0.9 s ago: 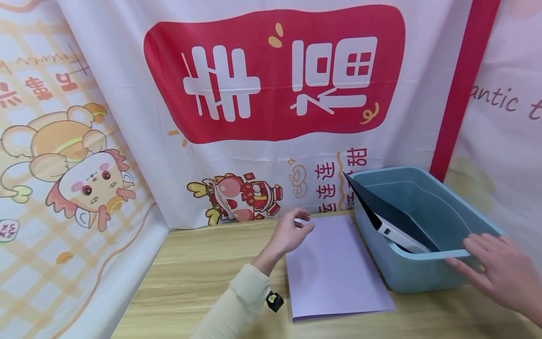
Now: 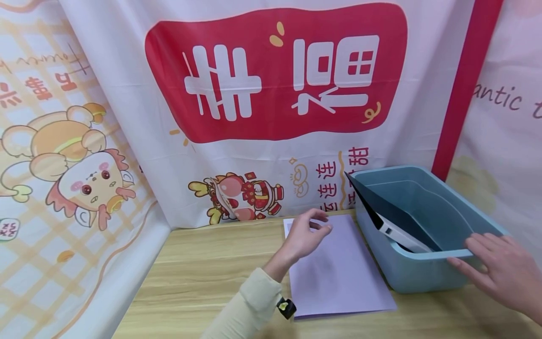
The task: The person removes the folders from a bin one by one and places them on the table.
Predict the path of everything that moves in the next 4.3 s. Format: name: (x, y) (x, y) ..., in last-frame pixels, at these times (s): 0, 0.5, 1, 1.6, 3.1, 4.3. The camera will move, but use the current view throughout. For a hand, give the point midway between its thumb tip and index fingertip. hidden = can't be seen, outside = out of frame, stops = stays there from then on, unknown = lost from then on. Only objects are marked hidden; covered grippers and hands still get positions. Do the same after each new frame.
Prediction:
left hand: (326, 221) (335, 223) (347, 226) (366, 225) (390, 208) (392, 202)

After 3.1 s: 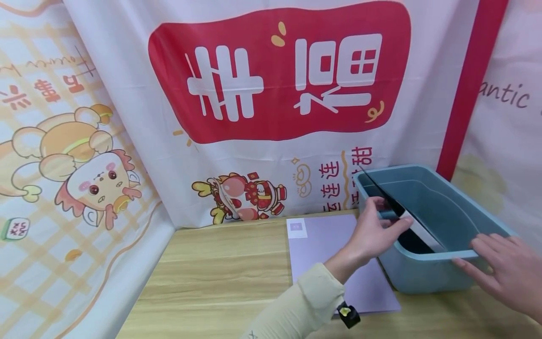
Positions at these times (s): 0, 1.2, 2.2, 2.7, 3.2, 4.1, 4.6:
black folder with white spine label: (406, 216) (408, 215) (410, 216) (407, 211) (402, 202) (390, 197) (386, 195)
left hand: (393, 208) (395, 202) (400, 207) (396, 205) (381, 201) (360, 202) (351, 200)

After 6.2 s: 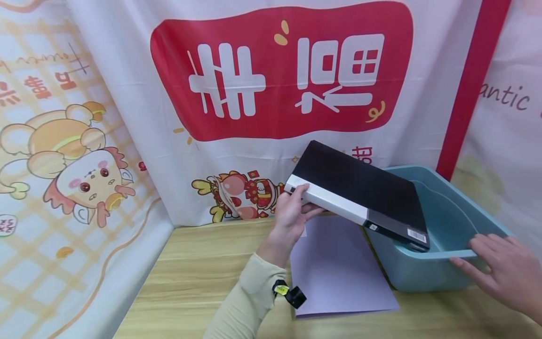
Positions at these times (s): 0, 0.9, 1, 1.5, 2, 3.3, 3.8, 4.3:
black folder with white spine label: (360, 192) (352, 203) (351, 205) (335, 208) (321, 211) (280, 226) (264, 238) (252, 253)
left hand: (302, 183) (286, 183) (283, 184) (268, 187) (254, 186) (226, 193) (216, 203) (208, 218)

